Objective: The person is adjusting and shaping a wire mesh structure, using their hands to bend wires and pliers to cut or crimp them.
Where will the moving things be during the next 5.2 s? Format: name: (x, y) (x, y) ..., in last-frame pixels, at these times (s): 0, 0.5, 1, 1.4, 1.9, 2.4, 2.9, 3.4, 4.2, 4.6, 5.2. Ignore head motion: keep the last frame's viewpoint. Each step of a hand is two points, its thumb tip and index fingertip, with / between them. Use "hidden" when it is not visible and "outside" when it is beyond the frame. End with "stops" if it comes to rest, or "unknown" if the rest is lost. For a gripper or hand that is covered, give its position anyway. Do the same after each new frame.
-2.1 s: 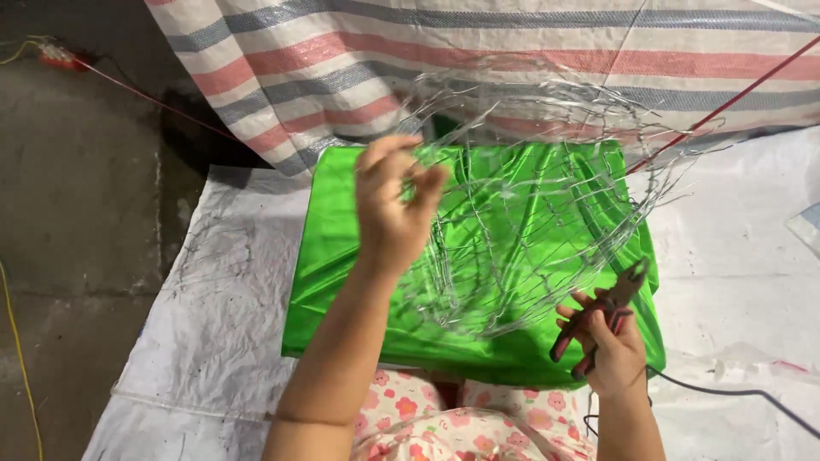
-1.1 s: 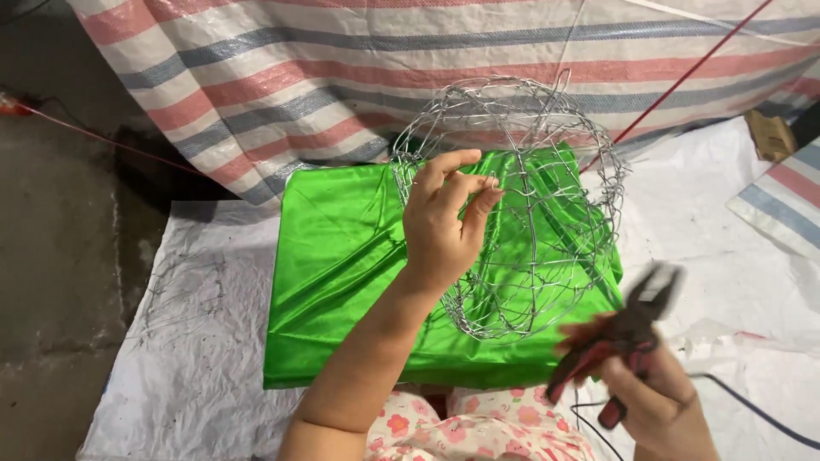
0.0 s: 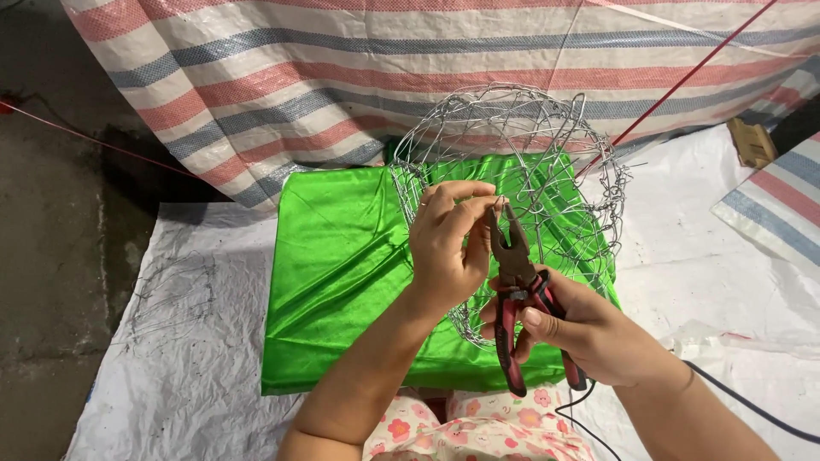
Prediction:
silver wire mesh cage: (510, 209) (506, 209) (507, 209) (508, 211) (511, 211) (510, 212) (508, 211) (515, 209) (518, 216) stops
red and black pliers: (523, 289) (520, 293) (510, 304) (521, 307) (537, 300) (576, 281) (555, 350) (541, 314) (550, 285) (553, 286) (580, 274)
left hand: (488, 216)/(499, 201) (495, 214)/(497, 204) (499, 215)/(500, 208) (499, 216)/(503, 207) (502, 223)/(506, 217) (511, 240)/(513, 237) (519, 228)/(520, 220) (499, 237)/(500, 228) (486, 244)/(495, 234) (492, 247)/(498, 239) (488, 253)/(496, 244)
right hand: (526, 316)/(502, 299) (525, 310)/(497, 290) (527, 315)/(488, 295) (542, 312)/(500, 302) (537, 317)/(515, 314) (574, 309)/(574, 294) (565, 374)/(526, 354) (546, 337)/(513, 316) (551, 317)/(537, 313) (550, 316)/(544, 318) (583, 302)/(593, 282)

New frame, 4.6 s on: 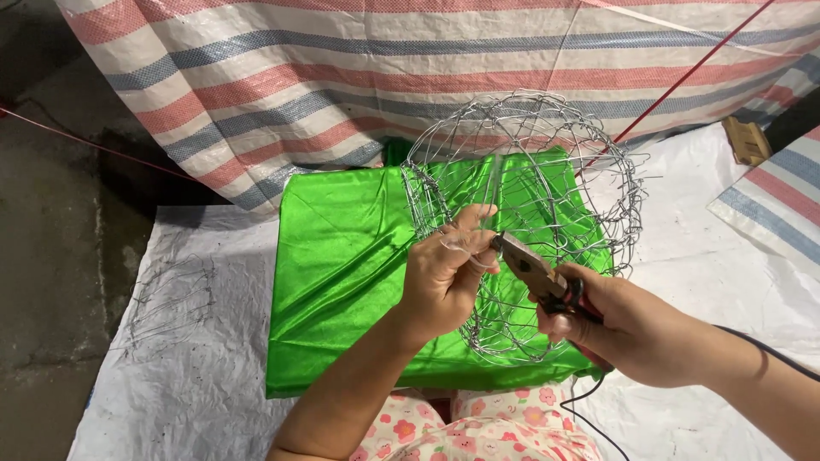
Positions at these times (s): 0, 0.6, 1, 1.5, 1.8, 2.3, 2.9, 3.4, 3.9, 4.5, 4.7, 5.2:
silver wire mesh cage: (521, 223) (525, 227) (537, 224) (530, 227) (535, 231) (547, 236) (546, 238) (533, 233) (539, 225) (541, 220) (530, 221) (530, 222)
red and black pliers: (556, 291) (581, 279) (571, 305) (533, 290) (530, 292) (570, 312) (578, 311) (572, 273) (570, 263) (578, 273) (642, 312) (589, 351)
left hand: (496, 252)/(502, 245) (492, 258)/(500, 250) (487, 245)/(492, 221) (469, 262)/(479, 231) (475, 260)/(472, 260) (484, 260)/(482, 266) (464, 246)/(469, 238) (432, 274)/(457, 276) (420, 253)/(443, 240) (436, 231)/(449, 217) (422, 208)/(427, 195) (422, 202)/(431, 193)
right hand: (553, 321)/(546, 323) (586, 307)/(595, 286) (577, 338)/(563, 341) (543, 322)/(526, 319) (534, 319)/(520, 318) (576, 329)/(571, 350) (589, 342)/(552, 313) (578, 297)/(548, 280) (576, 278)/(548, 259) (575, 298)/(551, 259) (622, 333)/(617, 289) (584, 351)/(583, 332)

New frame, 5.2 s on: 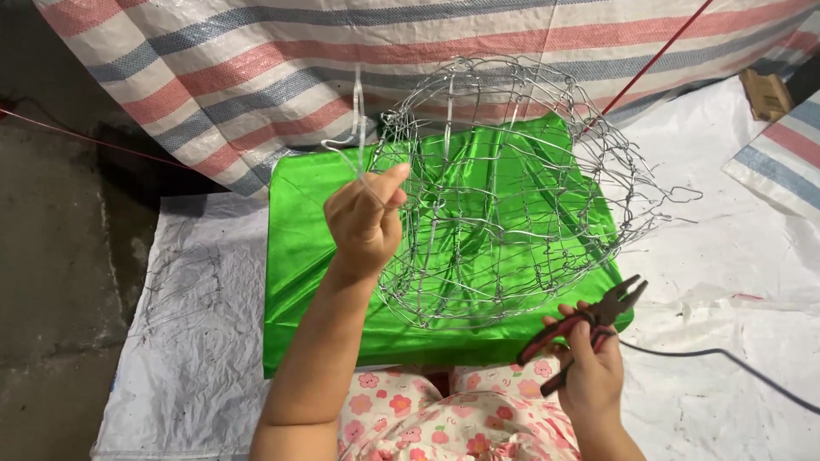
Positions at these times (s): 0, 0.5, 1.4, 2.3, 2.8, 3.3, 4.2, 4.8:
silver wire mesh cage: (512, 195) (489, 196) (437, 174) (431, 161) (423, 156) (396, 151) (366, 160) (324, 168)
red and black pliers: (589, 325) (562, 278) (553, 273) (529, 314) stops
left hand: (402, 180)/(406, 169) (358, 208)/(363, 183) (320, 230)/(319, 204) (427, 251)/(437, 244) (422, 242)/(428, 241) (400, 244)/(406, 257) (394, 259)/(411, 265) (399, 271)/(424, 246)
right hand: (582, 325)/(582, 306) (546, 278)/(562, 267) (532, 265)/(555, 236) (499, 247)/(458, 263) (443, 268)/(433, 223) (430, 268)/(407, 238) (438, 253)/(422, 247) (448, 267)/(454, 284)

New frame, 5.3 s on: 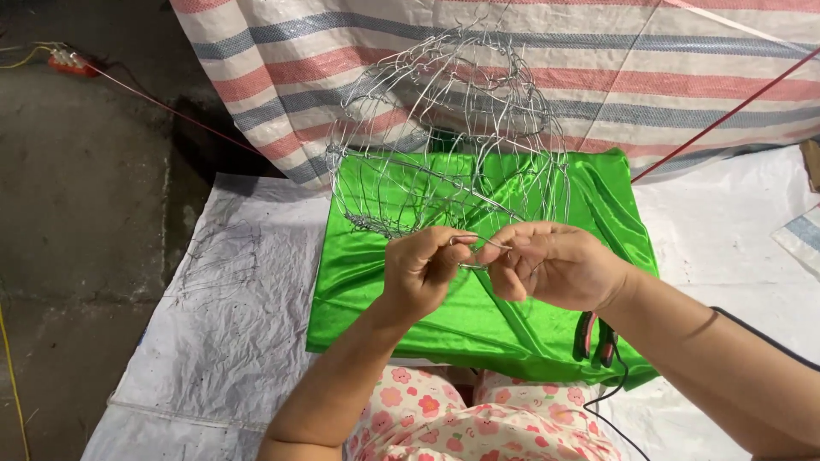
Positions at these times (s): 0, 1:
silver wire mesh cage: (451, 143) (447, 163)
left hand: (471, 249)/(477, 238) (459, 265)/(460, 281)
right hand: (520, 239)/(491, 254) (483, 208)/(485, 222)

